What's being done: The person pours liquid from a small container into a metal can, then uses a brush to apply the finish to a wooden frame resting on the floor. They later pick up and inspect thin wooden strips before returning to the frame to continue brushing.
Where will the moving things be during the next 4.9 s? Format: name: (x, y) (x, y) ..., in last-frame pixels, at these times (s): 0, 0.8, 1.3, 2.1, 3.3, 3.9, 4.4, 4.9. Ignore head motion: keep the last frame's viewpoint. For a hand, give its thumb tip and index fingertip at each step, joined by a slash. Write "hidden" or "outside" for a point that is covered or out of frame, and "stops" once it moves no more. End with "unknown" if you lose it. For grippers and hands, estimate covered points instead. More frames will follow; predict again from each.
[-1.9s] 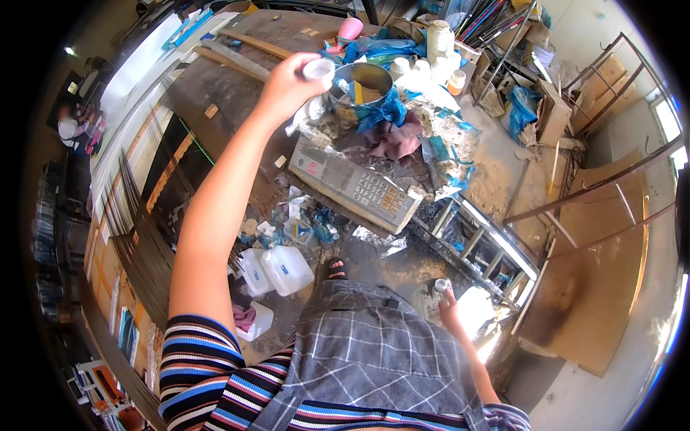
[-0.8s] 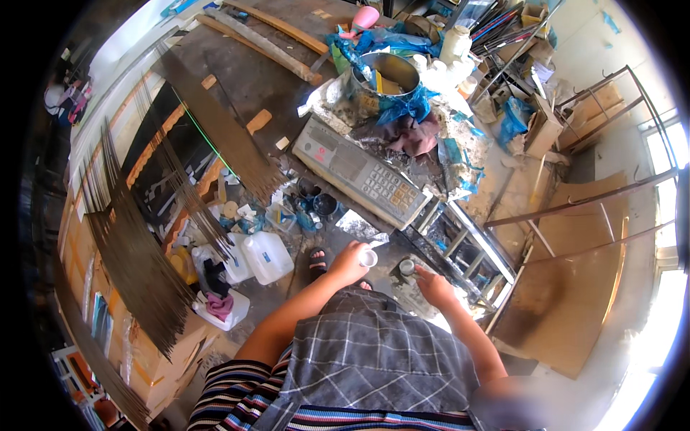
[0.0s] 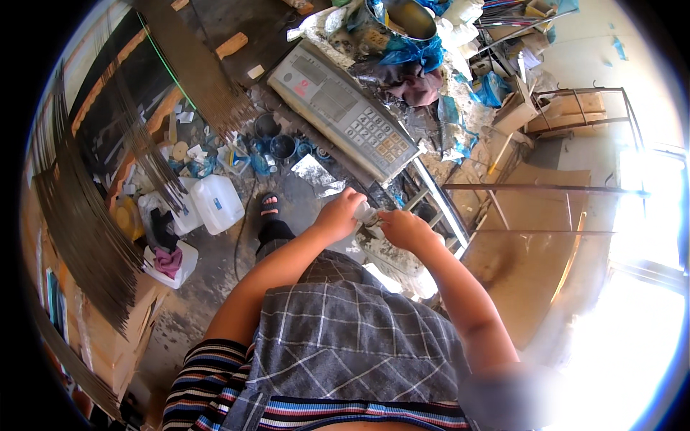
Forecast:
small white plastic cap: (362, 210) (363, 215) (342, 202) outside (356, 229) (312, 224) (313, 231) (350, 243)
clear plastic jug: (386, 248) (383, 246) (381, 246) (380, 249) (375, 250) (347, 247) (342, 256) (369, 266)
left hand: (352, 217)/(364, 200) (355, 223)/(364, 206) (342, 208)/(346, 186) outside (342, 229)/(361, 215) (315, 224)/(303, 213) (315, 238)/(314, 206) (351, 255)/(354, 232)
right hand: (389, 225)/(380, 217) (385, 228)/(381, 224) (389, 239)/(388, 221) (386, 249)/(388, 235) (371, 250)/(368, 225) (341, 252)/(346, 231) (334, 255)/(343, 237) (360, 267)/(370, 252)

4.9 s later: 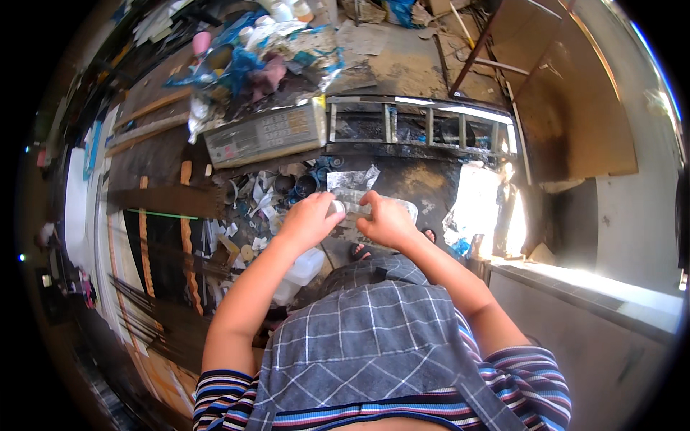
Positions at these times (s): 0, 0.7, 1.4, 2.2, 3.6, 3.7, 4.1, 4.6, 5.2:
small white plastic cap: (335, 209) (446, 184) (498, 196) (501, 225) hidden hidden hidden hidden hidden
clear plastic jug: (375, 213) (471, 198) (514, 213) (494, 235) hidden hidden hidden hidden hidden
left hand: (343, 216)/(333, 199) (452, 195)/(440, 179) (499, 202)/(497, 189) (492, 204)/(489, 191) (358, 253)/(352, 254) (343, 261)/(338, 262) (297, 270)/(293, 266) (293, 253)/(289, 249) (277, 209)/(274, 202)
right hand: (364, 220)/(368, 202) (462, 206)/(465, 195) (507, 219)/(509, 212) (498, 240)/(498, 242) (421, 183)/(421, 191) (391, 158)/(388, 165) (340, 113)/(333, 124) (344, 109)/(335, 121) (349, 118)/(345, 129)

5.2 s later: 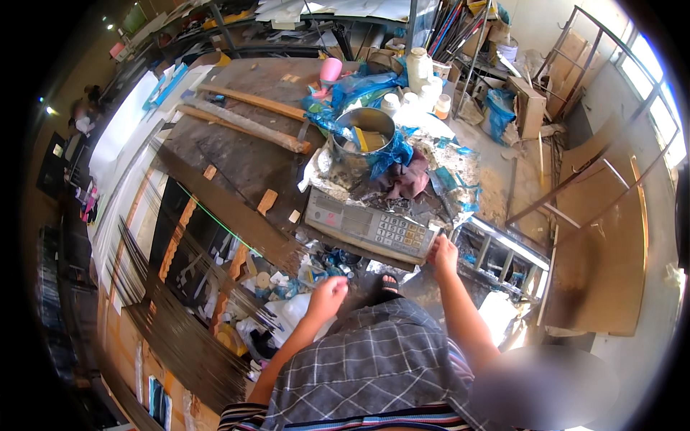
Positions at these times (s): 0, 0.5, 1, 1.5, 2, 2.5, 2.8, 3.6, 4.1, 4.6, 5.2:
metal can with stuck rags and paper: (362, 138) (362, 138) (366, 138) (375, 106) (519, 172) (509, 311) (489, 319) (495, 312) stops
brush with blue-wrapped handle: (345, 133) (345, 133) (345, 133) (346, 84) (513, 150) (510, 296) (490, 309) (501, 303) (502, 310) stops
left hand: (347, 288)/(345, 280) (354, 228)/(350, 210) (354, 224)/(349, 216) (349, 223)/(348, 194) (369, 257)/(371, 239) (395, 328)/(399, 317) (404, 313)/(404, 299) (424, 283)/(422, 270) (429, 287)/(425, 274) (443, 295)/(448, 290) (442, 297)/(447, 290)
right hand: (441, 236)/(433, 244) (417, 170)/(422, 163) (404, 162)/(416, 160) (420, 121)/(425, 124) (537, 214)/(539, 211) (506, 335)/(510, 339) (484, 336)/(487, 339) (496, 311)/(505, 310) (501, 313)/(504, 314) (500, 320)/(503, 323) (503, 315)/(504, 316)

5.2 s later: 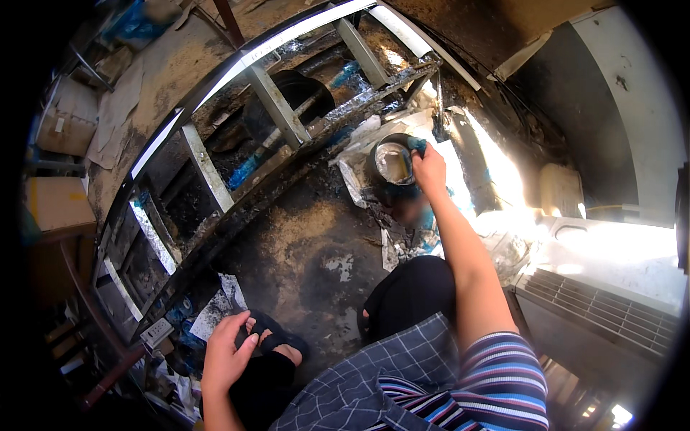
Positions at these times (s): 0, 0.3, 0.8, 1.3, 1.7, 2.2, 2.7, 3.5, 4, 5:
left hand: (254, 340)/(247, 317) (261, 340)/(254, 315) (268, 349)/(258, 322) unknown
right hand: (415, 150)/(420, 148) (412, 151)/(416, 148) (415, 149)/(419, 145) (407, 152)/(409, 146) (408, 158)/(408, 148) (412, 157)/(411, 145) (409, 160)/(405, 149) (414, 162)/(407, 150) (413, 155)/(411, 142) (412, 155)/(409, 144)

